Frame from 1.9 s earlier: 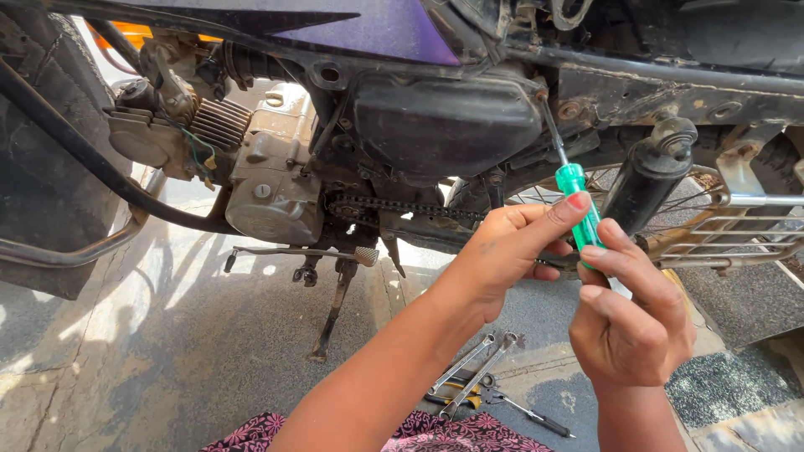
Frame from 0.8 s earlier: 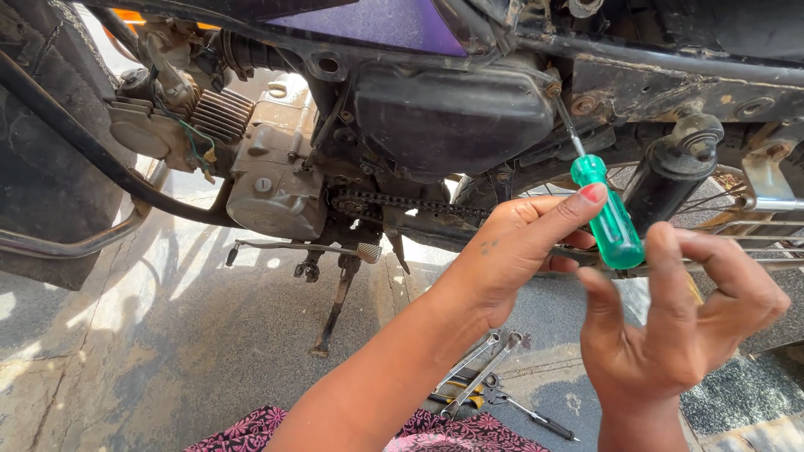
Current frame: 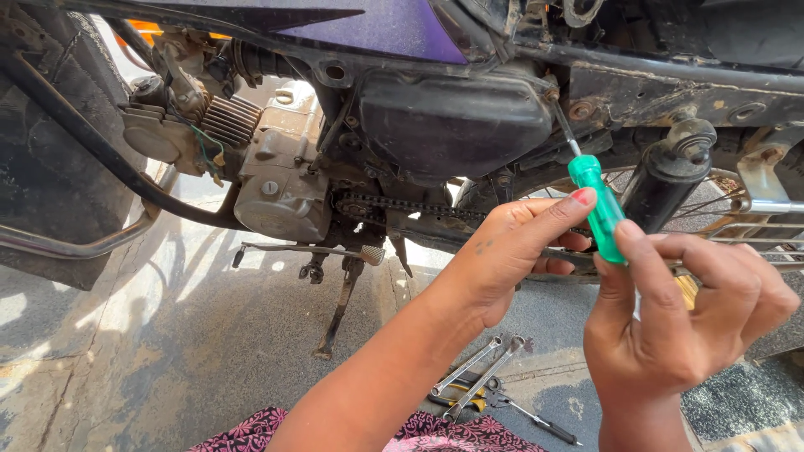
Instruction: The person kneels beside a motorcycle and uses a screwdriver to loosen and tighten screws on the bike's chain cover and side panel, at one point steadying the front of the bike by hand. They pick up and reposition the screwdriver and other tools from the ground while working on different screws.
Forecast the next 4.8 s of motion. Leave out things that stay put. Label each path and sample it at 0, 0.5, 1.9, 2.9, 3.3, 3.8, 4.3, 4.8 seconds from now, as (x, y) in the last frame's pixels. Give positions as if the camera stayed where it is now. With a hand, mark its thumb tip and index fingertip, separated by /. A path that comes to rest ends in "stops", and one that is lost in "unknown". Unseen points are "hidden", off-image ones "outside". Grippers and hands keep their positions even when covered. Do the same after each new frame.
green-handled screwdriver: (588, 180) (580, 181) (574, 183) (579, 179) (572, 182) (571, 186) stops
left hand: (581, 196)/(603, 224) (580, 191)/(610, 213) (575, 194)/(599, 218) (570, 190)/(607, 208) (570, 193)/(606, 212) stops
right hand: (602, 262)/(624, 234) (592, 264)/(620, 241) (576, 248)/(598, 222) (575, 259)/(601, 235) (558, 259)/(611, 241) (548, 261)/(602, 232) (543, 267)/(598, 238) (553, 265)/(595, 232)

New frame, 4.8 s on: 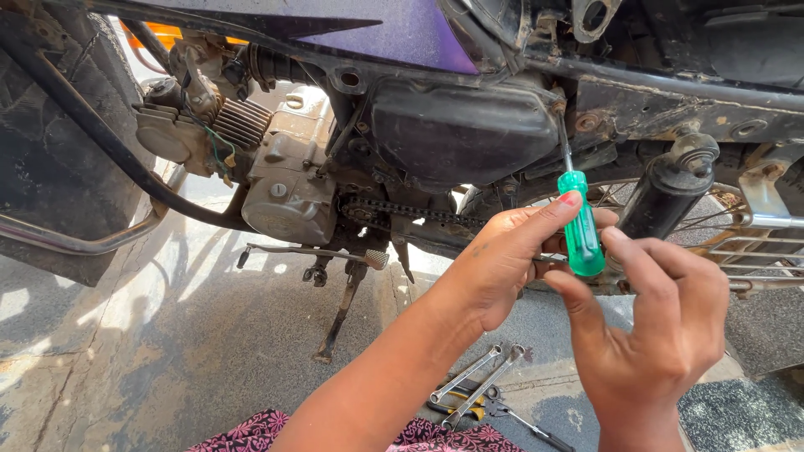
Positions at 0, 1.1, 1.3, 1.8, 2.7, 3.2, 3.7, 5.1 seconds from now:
left hand: (573, 198)/(608, 218) (572, 195)/(606, 214) (570, 196)/(606, 213) (568, 193)/(605, 212) (567, 194)/(603, 213) (566, 192)/(603, 213) (562, 190)/(603, 213) (557, 188)/(597, 208)
right hand: (560, 266)/(602, 234) (567, 266)/(611, 245) (575, 268)/(596, 246) (559, 266)/(593, 244) (570, 267)/(593, 240) (559, 266)/(587, 227) (583, 267)/(572, 226) (559, 256)/(580, 236)

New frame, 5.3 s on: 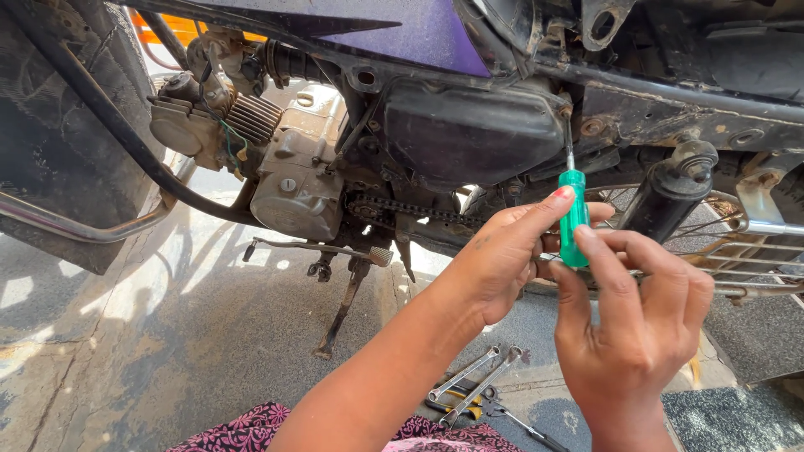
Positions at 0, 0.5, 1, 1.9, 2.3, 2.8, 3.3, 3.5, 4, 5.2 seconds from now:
right hand: (563, 259)/(581, 233) (562, 261)/(581, 231) (561, 262)/(578, 230) (552, 265)/(568, 236) (546, 264)/(580, 238) (550, 269)/(585, 243) (555, 266)/(591, 244) (566, 273)/(561, 250) (562, 267)/(576, 239) (557, 270)/(586, 244)

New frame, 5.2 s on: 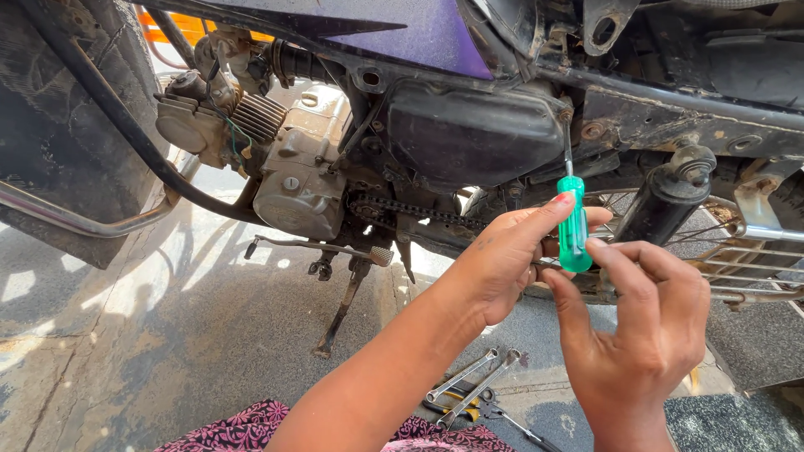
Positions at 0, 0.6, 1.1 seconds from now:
green-handled screwdriver: (570, 193) (570, 194) (551, 203)
left hand: (567, 197)/(604, 217) (565, 198)/(600, 218) (548, 212)/(583, 231)

